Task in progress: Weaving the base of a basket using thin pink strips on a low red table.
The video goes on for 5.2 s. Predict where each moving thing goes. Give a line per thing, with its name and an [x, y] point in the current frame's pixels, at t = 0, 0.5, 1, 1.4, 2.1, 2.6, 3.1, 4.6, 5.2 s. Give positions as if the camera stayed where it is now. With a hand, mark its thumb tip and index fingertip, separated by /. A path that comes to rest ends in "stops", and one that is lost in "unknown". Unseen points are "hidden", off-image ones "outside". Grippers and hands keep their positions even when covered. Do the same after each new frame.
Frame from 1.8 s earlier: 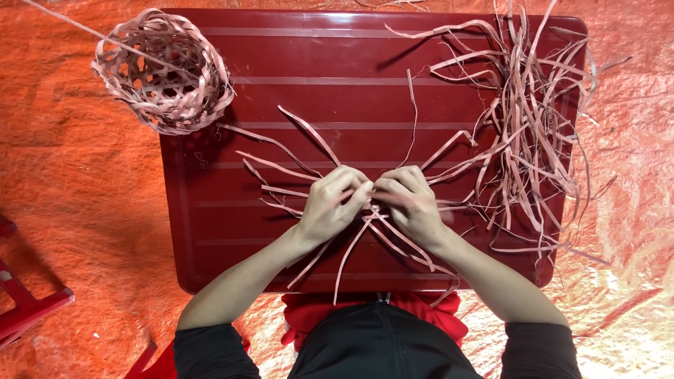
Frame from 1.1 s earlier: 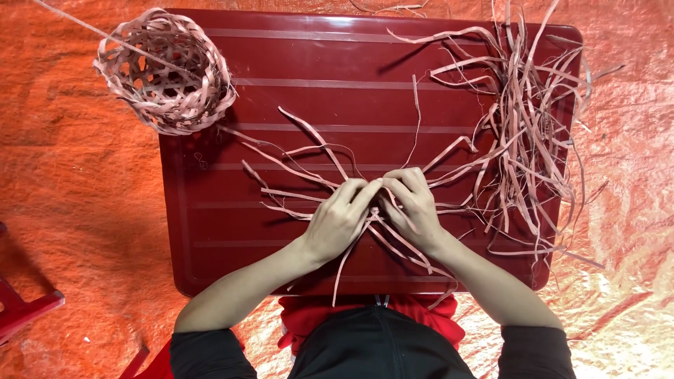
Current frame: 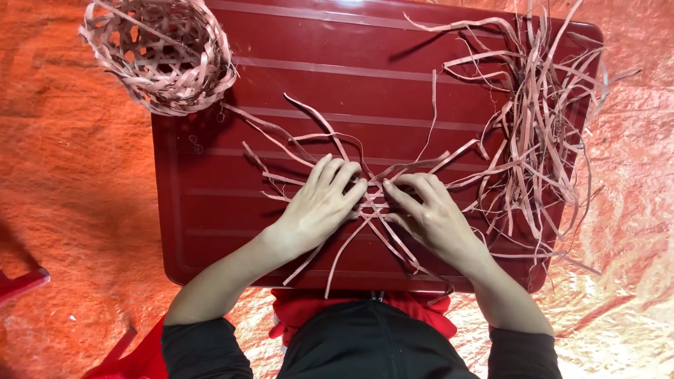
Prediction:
left hand: [352, 216]/[361, 184] [357, 200]/[362, 180] [349, 208]/[364, 169] [343, 196]/[352, 180] [343, 185]/[352, 177] [359, 207]/[367, 178] [364, 199]/[366, 180] [349, 179]/[359, 169] [347, 178]/[355, 172]
right hand: [387, 214]/[386, 186] [386, 206]/[381, 181] [387, 210]/[387, 181] [390, 211]/[393, 193] [401, 205]/[399, 193] [394, 204]/[395, 182] [396, 203]/[393, 186] [407, 204]/[404, 198] [388, 214]/[394, 208]

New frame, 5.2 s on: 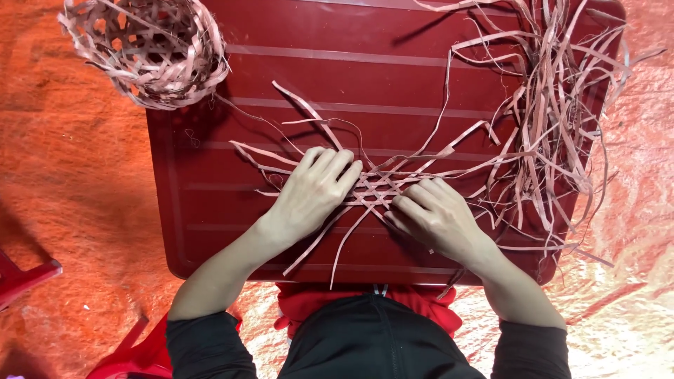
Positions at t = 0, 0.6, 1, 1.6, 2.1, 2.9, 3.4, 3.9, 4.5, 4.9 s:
woven pink strip basket base: [374, 189] [383, 206] [390, 191] [390, 187] [390, 186] [389, 186] [392, 186] [394, 184] [389, 185] [385, 186]
left hand: [348, 172]/[356, 165] [353, 203]/[355, 187] [366, 195]/[352, 216] [369, 202]/[383, 185] [364, 198]/[378, 183] [368, 195]/[378, 182] [370, 193]/[376, 187] [369, 190]/[379, 183] [361, 198]/[385, 165] [353, 194]/[381, 166]
right hand: [391, 208]/[397, 202] [592, 239]/[597, 199] [584, 201]/[604, 192] [400, 201]/[402, 186] [396, 199]/[399, 189] [396, 201]/[403, 188] [394, 201]/[405, 189] [397, 197]/[414, 162] [396, 199]/[410, 165] [393, 200]/[403, 172]

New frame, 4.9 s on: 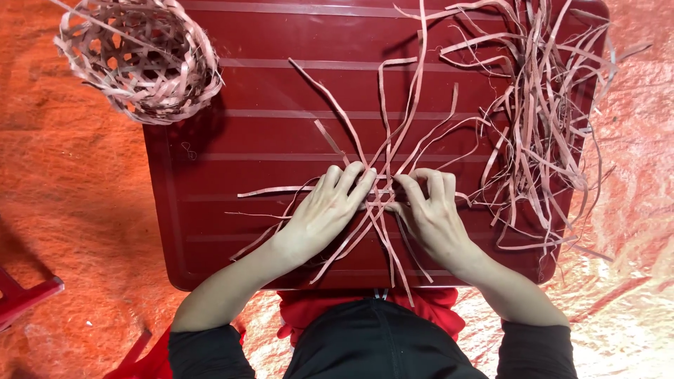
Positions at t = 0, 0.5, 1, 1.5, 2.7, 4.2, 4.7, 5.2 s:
left hand: [349, 199]/[375, 170] [352, 200]/[372, 178] [349, 198]/[374, 177] [357, 198]/[377, 174] [360, 198]/[374, 178] [362, 211]/[377, 180] [359, 193]/[368, 184] [348, 197]/[361, 178]
right hand: [390, 204]/[397, 176] [389, 204]/[398, 181] [391, 203]/[392, 172] [400, 203]/[404, 169] [409, 181]/[410, 170] [393, 203]/[394, 176] [393, 200]/[392, 173] [383, 201]/[386, 176]

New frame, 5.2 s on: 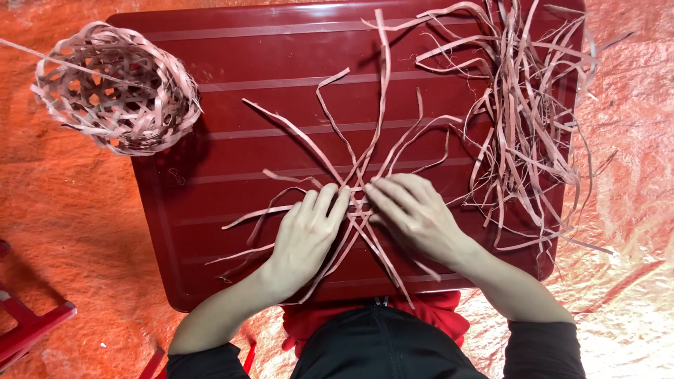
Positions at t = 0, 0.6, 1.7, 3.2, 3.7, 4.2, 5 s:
woven pink strip basket base: [358, 202] [350, 206] [353, 203] [343, 210] stops
single thin pink strip: hidden hidden hidden [487, 147] [410, 238] [351, 216] [331, 234]
left hand: [335, 210]/[345, 192] [338, 241]/[349, 230] [313, 229]/[320, 222] [347, 242]/[348, 226] [371, 268]/[386, 227] [311, 220]/[313, 192] [320, 246]/[338, 206]
right hand: [368, 213]/[368, 189] [384, 224]/[373, 216] [419, 233]/[400, 217] [503, 157]/[495, 159] [432, 249]/[419, 241] [500, 189]/[512, 172] [442, 276]/[493, 275]

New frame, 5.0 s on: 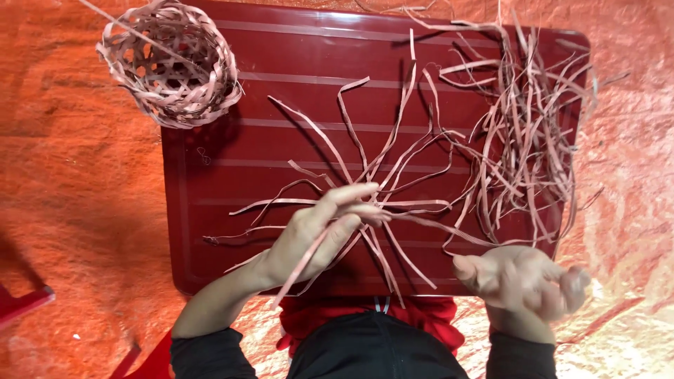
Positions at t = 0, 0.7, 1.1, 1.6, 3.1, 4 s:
single thin pink strip: [365, 211] [449, 211] [401, 152] [429, 149] [410, 150] [424, 145]
left hand: [355, 220]/[374, 186] [354, 185]/[346, 166] [356, 183]/[335, 149] [360, 185]/[370, 173] [365, 195]/[373, 190] [366, 190]/[376, 179]
right hand: [456, 268]/[507, 266] [461, 221]/[448, 232] [406, 160]/[400, 166] [431, 166]/[421, 169] [415, 166]/[405, 166] [428, 160]/[420, 159]

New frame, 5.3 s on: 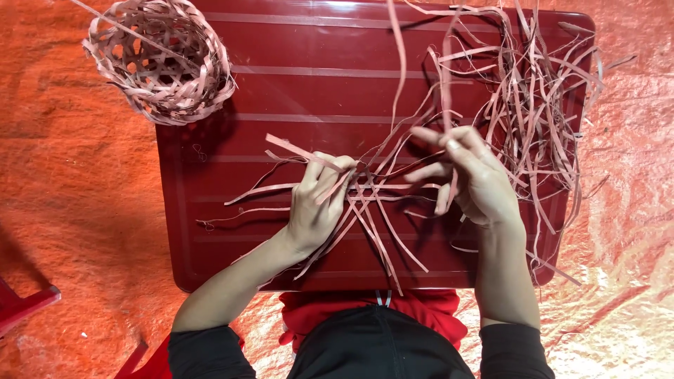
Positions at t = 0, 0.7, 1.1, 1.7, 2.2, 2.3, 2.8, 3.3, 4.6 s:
single thin pink strip: [448, 131] [383, 182] [382, 173] [378, 160] [374, 161] [377, 161] [374, 164] [369, 163] [365, 164]
left hand: [348, 175]/[355, 169] [361, 188]/[370, 179] [364, 188]/[376, 180] [358, 186]/[373, 173] [369, 185]/[360, 146] [371, 187]/[374, 155] [373, 202]/[362, 161] [375, 202]/[359, 160] [376, 204]/[356, 161]
right hand: [452, 144]/[441, 145] [418, 190]/[406, 184] [423, 172]/[413, 173] [399, 164]/[396, 162] [397, 165]/[392, 160] [397, 168]/[397, 157] [397, 163]/[395, 164] [397, 160]/[392, 164] [379, 180]/[378, 166]

